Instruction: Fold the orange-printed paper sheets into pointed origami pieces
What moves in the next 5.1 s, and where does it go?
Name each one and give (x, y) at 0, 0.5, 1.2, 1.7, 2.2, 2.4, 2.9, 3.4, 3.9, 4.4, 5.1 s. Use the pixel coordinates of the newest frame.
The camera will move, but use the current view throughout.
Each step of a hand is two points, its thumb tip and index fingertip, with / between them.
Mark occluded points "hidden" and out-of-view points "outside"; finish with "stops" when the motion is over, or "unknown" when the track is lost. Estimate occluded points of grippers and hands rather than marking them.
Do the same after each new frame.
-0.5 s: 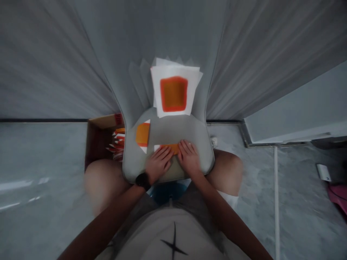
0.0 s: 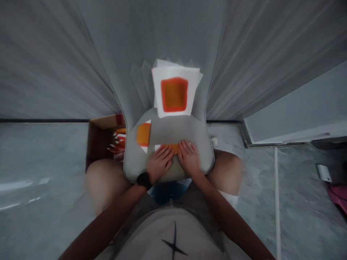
orange-printed white paper sheet: (173, 149) (173, 150) (173, 149) (174, 150) (173, 150) (172, 150) (170, 151) (173, 150) (173, 153) (174, 158) (174, 157)
left hand: (169, 159)/(175, 152) (169, 158)/(174, 150) (172, 160)/(167, 143) (172, 161)/(162, 144) (172, 161)/(162, 145) (171, 161)/(162, 145) (171, 161)/(162, 145) (171, 162)/(161, 146) (169, 162)/(163, 147) (168, 170)/(169, 166) (166, 170)/(174, 162)
right hand: (180, 150)/(178, 143) (180, 151)/(178, 143) (177, 154)/(181, 142) (180, 155)/(188, 143) (134, 190)/(142, 180) (135, 190)/(142, 178) (175, 152)/(179, 140) (184, 148)/(192, 138) (182, 154)/(185, 147) (183, 169)/(180, 165) (178, 166)/(175, 156)

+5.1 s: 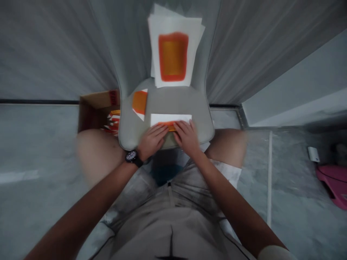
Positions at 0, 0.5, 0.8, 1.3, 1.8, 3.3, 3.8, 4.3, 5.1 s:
orange-printed white paper sheet: (171, 123) (171, 124) (170, 124) (170, 124) (171, 124) (186, 127) (171, 124) (169, 126) (170, 128)
left hand: (163, 137)/(171, 129) (166, 138)/(170, 129) (166, 138)/(170, 129) (164, 141)/(166, 127) (166, 144)/(165, 126) (180, 123)/(176, 113) (153, 128)/(157, 123) (168, 144)/(173, 135) (170, 130)/(173, 117)
right hand: (175, 133)/(171, 124) (174, 136)/(174, 125) (174, 136)/(174, 124) (172, 139)/(179, 123) (177, 139)/(183, 125) unknown

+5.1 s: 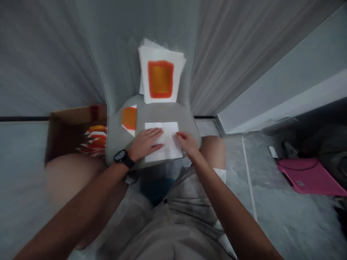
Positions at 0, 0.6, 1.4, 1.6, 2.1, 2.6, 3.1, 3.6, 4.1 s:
left hand: (164, 144)/(165, 131) (165, 145)/(163, 131) (165, 141)/(163, 132) (161, 140)/(162, 133) (155, 137)/(159, 127) (160, 136)/(160, 126) (162, 136)/(162, 126) (166, 132)/(167, 123) (165, 133)/(163, 120)
right hand: (177, 135)/(177, 133) (175, 132)/(175, 135) (161, 132)/(157, 129) (162, 134)/(157, 130) (161, 141)/(158, 132) (160, 142)/(158, 132) (162, 146)/(161, 134) (166, 158)/(167, 143) (171, 150)/(169, 147)

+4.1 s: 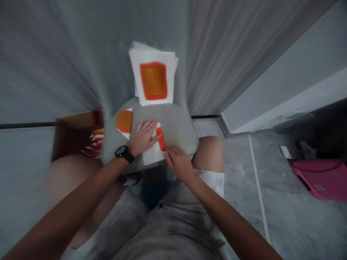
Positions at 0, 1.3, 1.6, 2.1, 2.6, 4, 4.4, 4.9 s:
orange-printed white paper sheet: (152, 144) (153, 146) (154, 146) (154, 147) (154, 147) (154, 147) (158, 150) (162, 150)
left hand: (160, 137)/(158, 123) (150, 134)/(152, 126) (147, 136)/(153, 128) (148, 136)/(153, 128) (149, 136)/(153, 128) (151, 139)/(152, 127) (150, 139)/(152, 141) (153, 143)/(147, 154)
right hand: (165, 154)/(164, 150) (156, 132)/(150, 129) (153, 135)/(149, 131) (154, 135)/(150, 133) (154, 135)/(150, 134) (155, 133)/(157, 134) (152, 140)/(157, 140) (161, 139)/(163, 142)

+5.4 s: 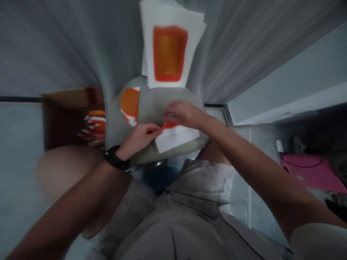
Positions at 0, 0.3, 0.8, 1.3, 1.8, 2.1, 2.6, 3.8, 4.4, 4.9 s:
orange-printed white paper sheet: (176, 135) (169, 122) (166, 124) (165, 126) (166, 125) (166, 125) (167, 124) (163, 128) (165, 131) (165, 133)
left hand: (164, 130)/(162, 133) (156, 128)/(152, 120) (157, 137)/(157, 134) (159, 147)/(158, 146) (158, 146)/(160, 140) (161, 154)/(164, 140) (162, 154)/(163, 139) (167, 159)/(166, 144) (162, 124)/(164, 122) (160, 119)/(165, 113)
right hand: (166, 121)/(165, 120) (169, 147)/(163, 137) (161, 138)/(161, 139) (164, 147)/(162, 146) (162, 137)/(163, 138) (163, 137)/(164, 139) (164, 136)/(165, 137) (175, 140)/(173, 133) (169, 115)/(170, 115) (166, 121)/(161, 116)

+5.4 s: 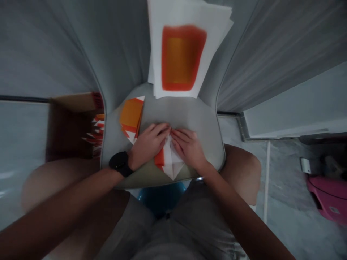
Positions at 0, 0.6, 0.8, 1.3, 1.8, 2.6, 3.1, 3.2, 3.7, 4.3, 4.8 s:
orange-printed white paper sheet: (171, 153) (170, 152) (170, 153) (171, 153) (171, 153) (171, 154) (171, 154) (171, 153) (170, 155) (178, 161) (174, 161)
left hand: (166, 136)/(173, 128) (170, 140)/(172, 124) (169, 141)/(173, 127) (170, 141)/(174, 127) (169, 141)/(174, 127) (169, 141)/(174, 128) (169, 142)/(174, 128) (169, 142)/(174, 128) (168, 139)/(173, 127) (172, 140)/(171, 130) (170, 142)/(169, 132)
right hand: (173, 141)/(167, 133) (173, 142)/(167, 135) (174, 141)/(168, 134) (175, 141)/(170, 132) (174, 142)/(168, 134) (173, 144)/(166, 137) (181, 137)/(175, 132) (181, 131)/(179, 133) (171, 135)/(179, 139) (173, 143)/(178, 143) (174, 144)/(177, 147)

